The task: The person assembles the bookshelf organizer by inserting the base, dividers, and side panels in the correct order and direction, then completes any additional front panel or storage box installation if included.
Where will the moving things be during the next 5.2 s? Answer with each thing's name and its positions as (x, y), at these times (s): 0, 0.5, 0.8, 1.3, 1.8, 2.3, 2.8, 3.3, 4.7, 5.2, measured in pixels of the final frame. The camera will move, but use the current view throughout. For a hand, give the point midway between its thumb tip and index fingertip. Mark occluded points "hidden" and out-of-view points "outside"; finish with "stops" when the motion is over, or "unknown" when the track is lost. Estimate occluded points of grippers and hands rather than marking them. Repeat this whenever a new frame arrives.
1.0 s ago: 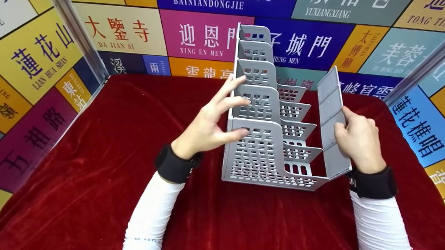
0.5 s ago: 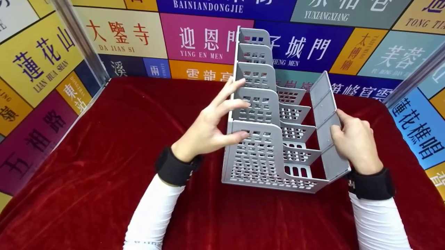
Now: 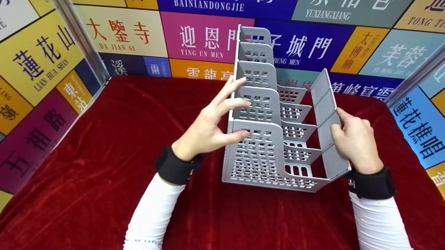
gray plastic file organizer: (268, 123) (268, 123) (269, 123) (269, 123) (268, 124) (269, 124) (269, 122) (270, 123) (267, 118) (266, 111)
gray plastic front panel: (329, 124) (327, 124) (326, 125) (325, 125) (319, 130) (320, 130) (318, 136) (317, 137) (316, 139) (313, 139)
left hand: (254, 117) (254, 117) (254, 117) (255, 116) (255, 115) (254, 116) (255, 116) (254, 116) (237, 128) (230, 110)
right hand: (340, 111) (338, 112) (336, 111) (333, 112) (325, 122) (319, 99) (315, 107) (316, 117) (310, 136) (309, 131)

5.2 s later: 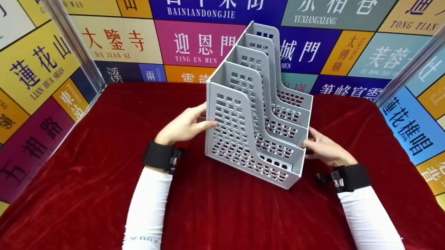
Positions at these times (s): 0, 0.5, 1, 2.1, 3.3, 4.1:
gray plastic file organizer: (259, 113) (257, 110) (253, 111) (250, 110) (266, 89) (264, 90)
gray plastic front panel: (305, 139) (299, 140) (296, 141) (296, 142) (271, 140) (265, 139)
left hand: (224, 113) (215, 92) (217, 118) (241, 151) (223, 103) (225, 124)
right hand: (301, 132) (297, 130) (301, 127) (307, 100) (322, 122) (315, 122)

